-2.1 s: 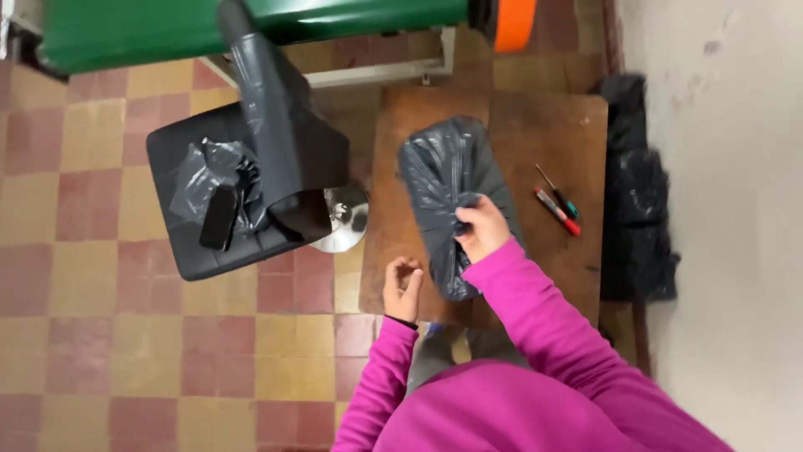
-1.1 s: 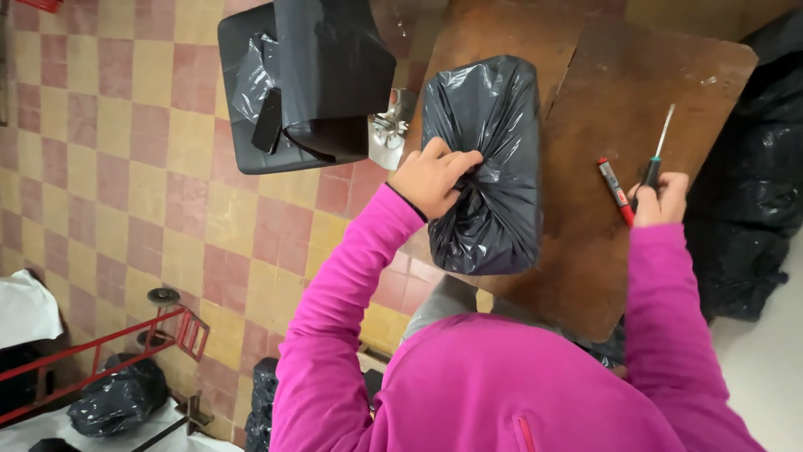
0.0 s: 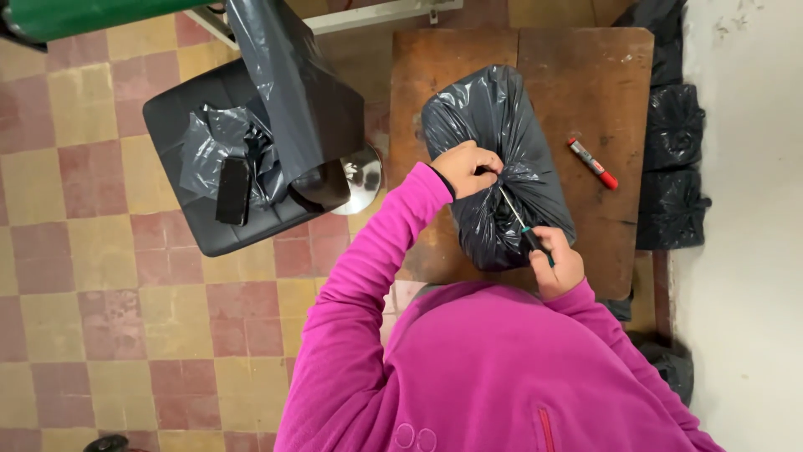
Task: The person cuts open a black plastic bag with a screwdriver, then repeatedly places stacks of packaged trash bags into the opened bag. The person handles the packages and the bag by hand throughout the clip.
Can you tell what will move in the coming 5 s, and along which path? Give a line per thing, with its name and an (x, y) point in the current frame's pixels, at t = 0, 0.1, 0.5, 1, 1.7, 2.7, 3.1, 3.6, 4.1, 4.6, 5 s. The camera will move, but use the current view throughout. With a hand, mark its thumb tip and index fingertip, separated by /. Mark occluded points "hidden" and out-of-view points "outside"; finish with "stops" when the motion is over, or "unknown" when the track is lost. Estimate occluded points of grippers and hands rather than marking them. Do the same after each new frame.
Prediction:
filled black plastic bag: (497, 163) (496, 164) (499, 164) (502, 157) (514, 166) (521, 166) (518, 168) (519, 166) (519, 167) (516, 166) (514, 160)
screwdriver with black and teal handle: (524, 229) (523, 227) (516, 225) (514, 209) (542, 228) (530, 229) (529, 230) (528, 226) (532, 217) (538, 210) (536, 221)
left hand: (491, 180)/(496, 176) (491, 179)/(496, 175) (493, 178)/(495, 170) (494, 173)/(495, 161) (506, 163)/(504, 161) (511, 180)/(516, 166) (506, 179)/(512, 167) (506, 177)/(511, 165) (506, 180)/(507, 161) (508, 168)/(504, 154) (505, 163)/(495, 161)
right hand: (535, 252)/(536, 233) (533, 251)/(535, 231) (521, 250)/(521, 235) (517, 236)/(520, 220) (549, 256)/(552, 240) (533, 257)/(532, 243) (531, 259)/(530, 245) (529, 255)/(528, 241) (531, 245)/(531, 232) (540, 235)/(540, 224) (545, 248)/(544, 234)

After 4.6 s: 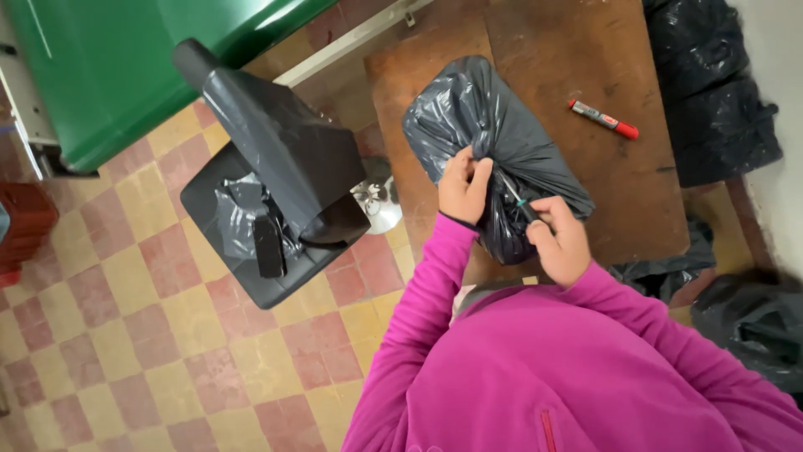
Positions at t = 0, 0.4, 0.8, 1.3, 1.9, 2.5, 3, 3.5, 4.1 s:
filled black plastic bag: (496, 157) (491, 152) (492, 150) (488, 154) (475, 163) (466, 158) (464, 155) (467, 150) (472, 141)
screwdriver with black and teal handle: (521, 202) (521, 214) (516, 209) (524, 210) (485, 177) (475, 183) (468, 182) (456, 188) (474, 187)
left hand: (487, 161)/(479, 148) (481, 159)/(471, 159) (490, 173)/(486, 152) (485, 177)/(485, 160) (473, 176)/(474, 165) (464, 175)/(480, 160) (457, 152)/(447, 148) (427, 155)/(429, 152) (449, 178)/(438, 164)
right hand: (537, 222)/(534, 210) (546, 234)/(542, 219) (537, 231)/(535, 216) (553, 223)/(551, 207) (481, 177)/(493, 166) (473, 172)/(477, 158) (470, 172)/(475, 156) (470, 166)/(477, 156) (509, 128)/(513, 117)

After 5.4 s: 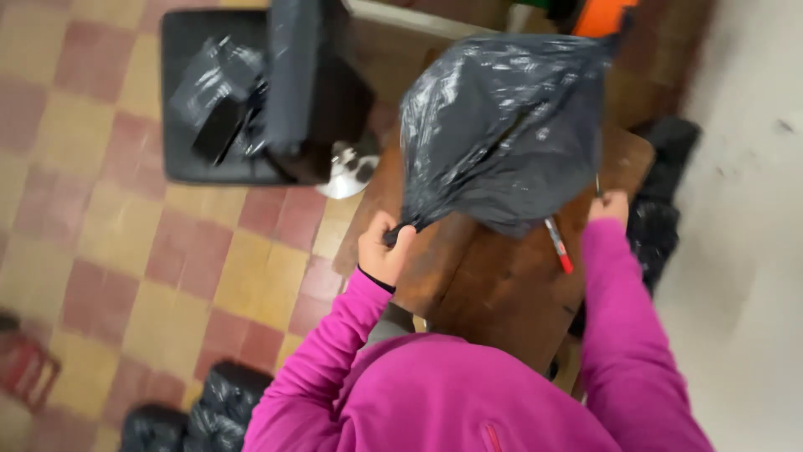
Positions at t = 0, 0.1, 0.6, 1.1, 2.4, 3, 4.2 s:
screwdriver with black and teal handle: (598, 188) (578, 205) stops
empty black plastic bag: (311, 82) (311, 82) (311, 82) (311, 82) (454, 17) (306, 41) (270, 274)
left hand: (409, 226)/(403, 223) (395, 245)/(395, 257) (398, 278)/(402, 290) (448, 284)/(445, 278) (225, 175)/(244, 193) (244, 138)/(207, 121) (216, 294)/(203, 285)
right hand: (599, 196)/(608, 192) (578, 205)/(587, 204) (604, 205)/(603, 214) (416, 261)/(422, 268) (384, 31)/(384, 29) (270, 84)/(255, 70) (276, 256)/(285, 245)

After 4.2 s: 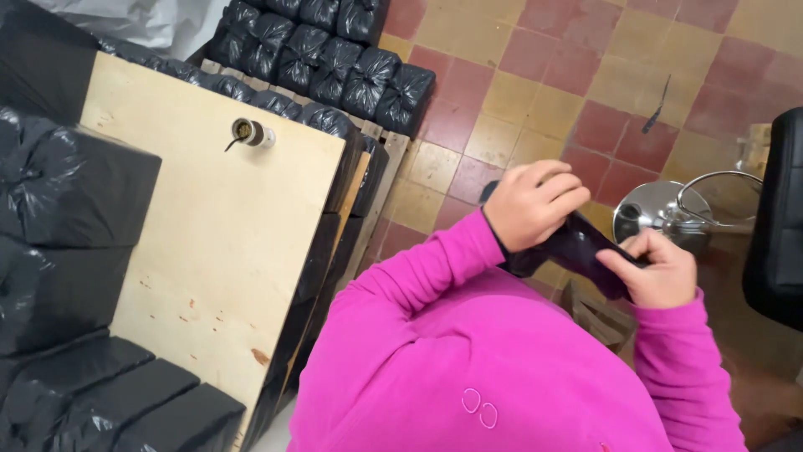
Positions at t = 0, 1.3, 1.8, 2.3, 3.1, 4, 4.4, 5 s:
empty black plastic bag: (575, 245) (609, 209) (622, 263) (616, 277) (709, 323) (681, 422) (619, 410) (640, 378)
left hand: (563, 224)/(575, 212) (606, 264)/(635, 235) (610, 244)/(611, 244) (600, 290)/(606, 289) outside/(746, 434) outside (696, 287)/(712, 289) (780, 330)/(766, 359)
right hand: (604, 252)/(625, 263) (616, 257)/(624, 259) (630, 329)/(632, 325) (636, 316)/(631, 329) (682, 340)/(680, 329) outside outside (617, 417)/(600, 426)

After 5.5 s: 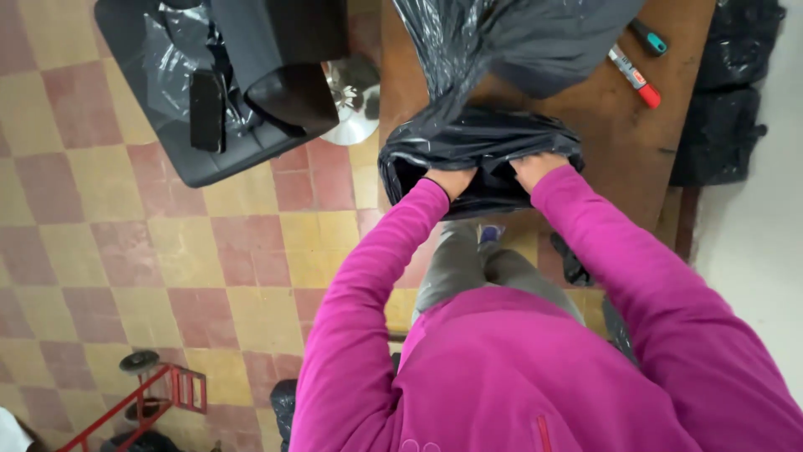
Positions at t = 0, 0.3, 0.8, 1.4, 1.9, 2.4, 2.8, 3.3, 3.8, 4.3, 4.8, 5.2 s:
filled black plastic bag: (514, 38) (514, 38) (514, 38) (514, 38) (514, 38) outside (529, 16) (526, 5) outside outside outside outside
empty black plastic bag: (483, 157) (506, 169) (500, 181) (485, 205) (501, 185) stops
stack of yellow-labeled trash bag packs: hidden hidden hidden hidden hidden hidden hidden hidden hidden hidden outside (798, 60)
left hand: (473, 159)/(476, 138) (480, 148)/(478, 126) (487, 191)/(489, 159) (440, 189)/(456, 182) (405, 138)/(411, 134) (513, 69)/(523, 44) (412, 23)/(404, 0) outside (598, 95)/(598, 66) (613, 103)/(622, 84) (589, 69)/(609, 47) (557, 68)/(589, 59)
right hand: (515, 173)/(515, 157) (533, 166)/(533, 152) (513, 165)/(513, 147) (577, 151)/(567, 141) (586, 170)/(601, 176) (510, 112)/(521, 86) (510, 102)/(525, 89) (616, 79)/outside (627, 45)/(629, 24) (622, 60)/(634, 21) (576, 110)/(570, 93) (573, 113)/(571, 76)

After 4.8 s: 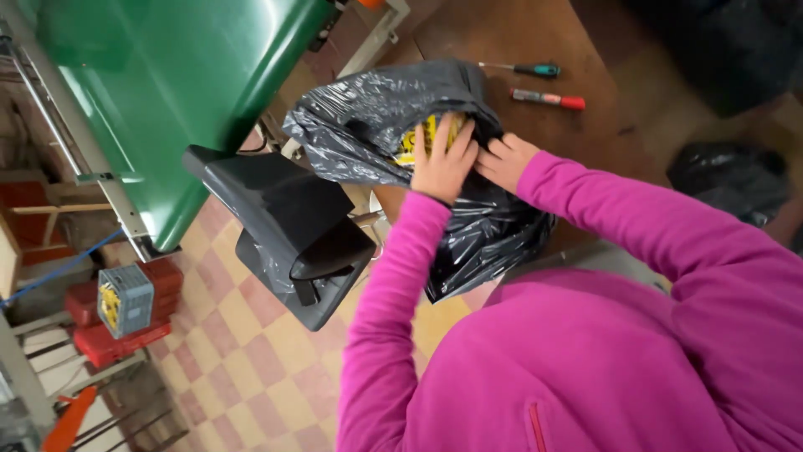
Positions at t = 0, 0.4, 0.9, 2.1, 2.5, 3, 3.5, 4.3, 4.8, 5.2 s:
filled black plastic bag: (391, 123) (386, 122) (367, 112) stops
stack of yellow-labeled trash bag packs: (433, 138) (467, 152) (477, 143) (377, 343) outside outside outside outside outside outside
left hand: (461, 150)/(463, 131) (440, 160)/(456, 144) (446, 165)/(457, 144) (394, 219)/(395, 201) (386, 310)/(350, 279) (369, 428)/(354, 425) (354, 445)/(337, 445) (358, 390)/(350, 390) (369, 390)/(346, 383) (371, 384)/(359, 373)
right hand: (490, 170)/(478, 160) (489, 172)/(467, 151) (459, 128)/(451, 115) (489, 208)/(474, 185) (453, 271)/(425, 254) unknown

